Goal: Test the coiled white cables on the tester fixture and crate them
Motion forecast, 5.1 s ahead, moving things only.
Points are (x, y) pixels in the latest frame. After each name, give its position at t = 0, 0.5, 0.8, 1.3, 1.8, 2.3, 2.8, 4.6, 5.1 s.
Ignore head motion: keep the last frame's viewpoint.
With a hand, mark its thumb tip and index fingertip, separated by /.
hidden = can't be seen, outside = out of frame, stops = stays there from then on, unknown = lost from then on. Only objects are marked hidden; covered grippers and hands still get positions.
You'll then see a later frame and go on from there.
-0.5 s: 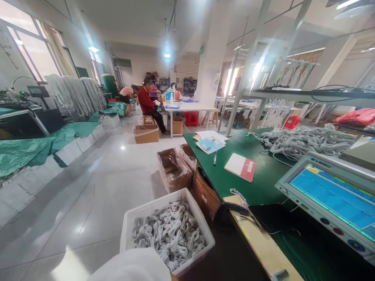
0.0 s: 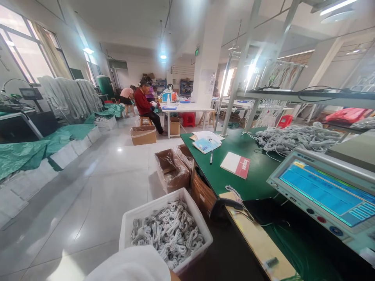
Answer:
left hand: outside/(227, 272) outside outside outside outside outside outside outside outside

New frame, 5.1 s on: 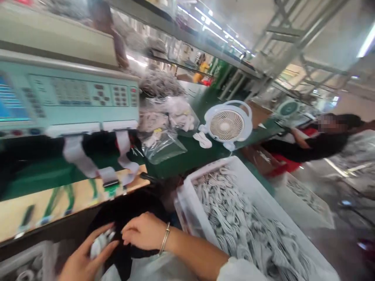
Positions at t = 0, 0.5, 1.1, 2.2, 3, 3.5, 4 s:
coiled white cable: hidden (207, 193) (139, 230) (127, 209) (128, 213) (123, 210) (123, 207)
right hand: (132, 224)/(130, 227) (208, 190)/(211, 182) (140, 215)/(138, 198) (125, 192)/(123, 190) (131, 199)/(128, 196) (127, 195)/(125, 195) (117, 196)/(121, 197)

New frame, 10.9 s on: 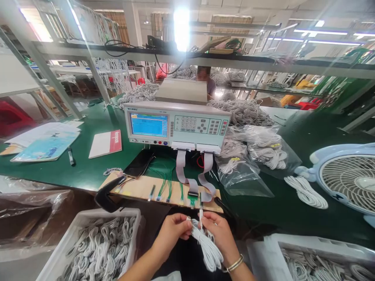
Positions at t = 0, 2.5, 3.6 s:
coiled white cable: hidden (171, 244) (194, 250)
left hand: (192, 220)/(191, 223) (172, 254)/(175, 250) (195, 223)/(193, 228)
right hand: (201, 215)/(199, 217) (171, 218)/(170, 219) (201, 230)/(201, 220)

